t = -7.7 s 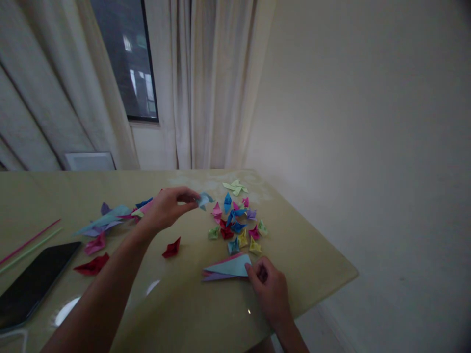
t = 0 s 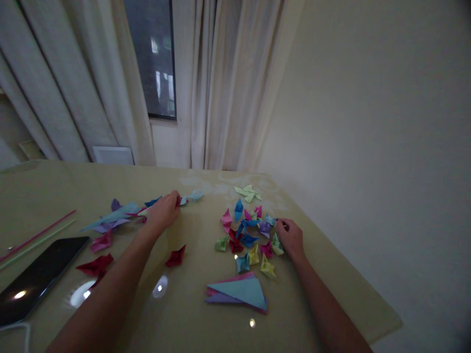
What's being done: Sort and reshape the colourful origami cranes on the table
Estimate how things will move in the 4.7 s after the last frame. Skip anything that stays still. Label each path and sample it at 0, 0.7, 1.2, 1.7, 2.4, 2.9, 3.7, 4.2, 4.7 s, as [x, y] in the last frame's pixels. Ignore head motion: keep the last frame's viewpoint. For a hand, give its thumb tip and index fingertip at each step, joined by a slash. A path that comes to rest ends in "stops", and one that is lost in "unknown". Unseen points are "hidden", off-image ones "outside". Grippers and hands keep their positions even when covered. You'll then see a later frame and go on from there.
red origami crane: [178, 201] [216, 206] [245, 194] hidden hidden hidden hidden [247, 214] [247, 214]
pink paper plane: [145, 212] [145, 212] hidden hidden hidden [221, 199] [233, 225] [237, 275] [240, 282]
light green paper plane: [150, 215] [150, 215] [150, 215] [150, 215] [150, 215] [150, 215] [166, 213] [172, 212] [184, 202]
left hand: [178, 206]/[180, 202] [220, 196]/[217, 189] [196, 205]/[195, 194] unknown
right hand: [279, 221]/[276, 221] [221, 208]/[220, 206] [243, 192]/[242, 192] [236, 200]/[234, 199] [231, 202]/[230, 200] [220, 207]/[220, 201] [228, 223]/[227, 227] [226, 271]/[225, 273] [230, 278]/[230, 280]

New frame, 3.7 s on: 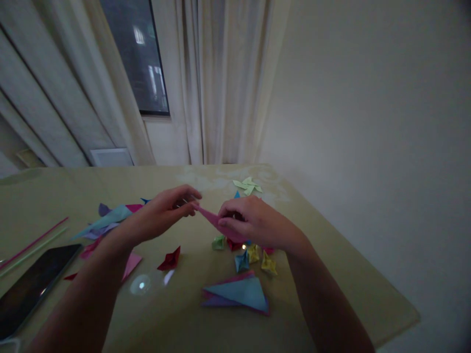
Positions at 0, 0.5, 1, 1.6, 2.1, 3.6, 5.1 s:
pink paper plane: [224, 226] [233, 278] [235, 286] [220, 270] stops
light green paper plane: [164, 215] [168, 212] [175, 201] [198, 204] [208, 226] [238, 287] [238, 287]
red paper plane: [169, 207] [169, 207] hidden hidden hidden [187, 206] [217, 212]
left hand: [198, 204]/[199, 204] [159, 223]/[161, 215] [179, 210]/[177, 202] [194, 210]/[194, 220] [215, 219]/[197, 225] [173, 212]/[177, 211] [217, 205]/[216, 203]
right hand: [219, 223]/[218, 227] [222, 273]/[222, 275] [227, 281]/[227, 283] [223, 255]/[222, 254] [218, 207]/[222, 211] [202, 253]/[216, 247] [219, 217]/[220, 218]

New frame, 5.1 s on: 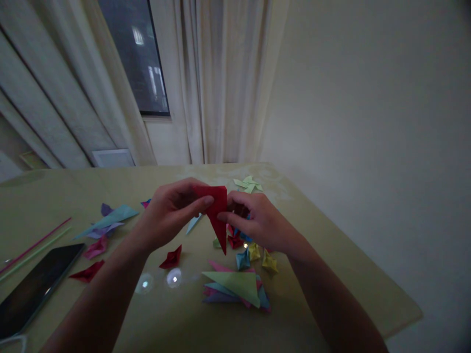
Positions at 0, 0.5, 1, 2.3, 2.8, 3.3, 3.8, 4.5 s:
red paper plane: [216, 210] [209, 248] [215, 269] hidden [239, 300] stops
light blue paper plane: [194, 224] [200, 211] [199, 213] [220, 211] [222, 205] [228, 224] [234, 271] [229, 321]
pink origami crane: [145, 204] [145, 204] [145, 204] [145, 204] [145, 204] [145, 204] [165, 205] [189, 205]
left hand: [217, 203]/[216, 201] [197, 219]/[201, 215] [183, 225]/[193, 218] [200, 200]/[205, 202] [207, 204]/[212, 201] [213, 204]/[219, 205] [162, 221]/[166, 217] [191, 197]/[193, 202]
right hand: [219, 215]/[220, 216] [221, 252]/[230, 254] [226, 253]/[216, 267] [212, 292]/[216, 279] [204, 247]/[210, 234] [224, 213]/[221, 214] [225, 264]/[224, 266] [219, 229]/[221, 225]

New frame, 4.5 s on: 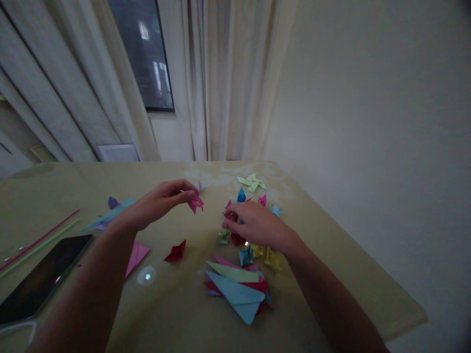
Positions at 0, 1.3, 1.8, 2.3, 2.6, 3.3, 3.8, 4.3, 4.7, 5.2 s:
pink origami crane: [195, 201] [252, 188] hidden hidden hidden hidden hidden hidden hidden hidden
purple origami crane: [104, 226] [104, 226] [162, 225] hidden hidden [210, 190] [210, 186] stops
left hand: [197, 193]/[198, 198] [174, 200]/[168, 198] [172, 216]/[174, 211] [218, 196]/[223, 186] [221, 200]/[225, 193] [220, 199]/[220, 182] [219, 196]/[218, 178] [222, 200]/[226, 178] [225, 201]/[229, 178] [217, 192]/[224, 175]
right hand: [223, 225]/[225, 222] [251, 189]/[247, 188] [245, 188]/[243, 187] [217, 212]/[219, 193] [221, 205]/[224, 198] [235, 192]/[233, 189] [238, 193]/[233, 184] [229, 198]/[218, 189] [228, 200]/[214, 189] [234, 193]/[226, 183]

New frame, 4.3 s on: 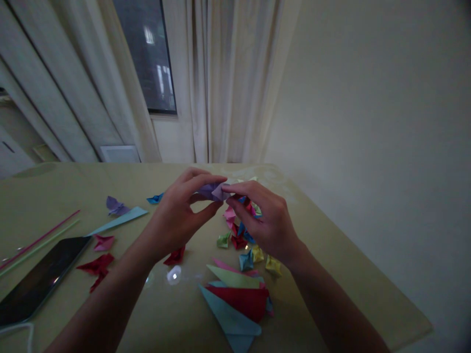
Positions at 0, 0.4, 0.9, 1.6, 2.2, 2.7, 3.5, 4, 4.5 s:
purple origami crane: [214, 192] [215, 192] [217, 192] [231, 190] [233, 196] [232, 196] [232, 198] [237, 196] [236, 197]
left hand: [223, 203]/[228, 182] [227, 205]/[231, 181] [219, 196]/[225, 178] [230, 201]/[228, 195] [229, 202]/[232, 194] [231, 200]/[231, 197] [235, 212]/[233, 205] [242, 224]/[237, 195] [237, 220]/[237, 194]
right hand: [230, 202]/[220, 192] [229, 203]/[216, 193] [236, 196]/[228, 187] [230, 203]/[234, 180] [232, 200]/[231, 196] [232, 198]/[232, 198] [228, 202]/[235, 210] [227, 201]/[229, 206] [230, 197]/[231, 204]

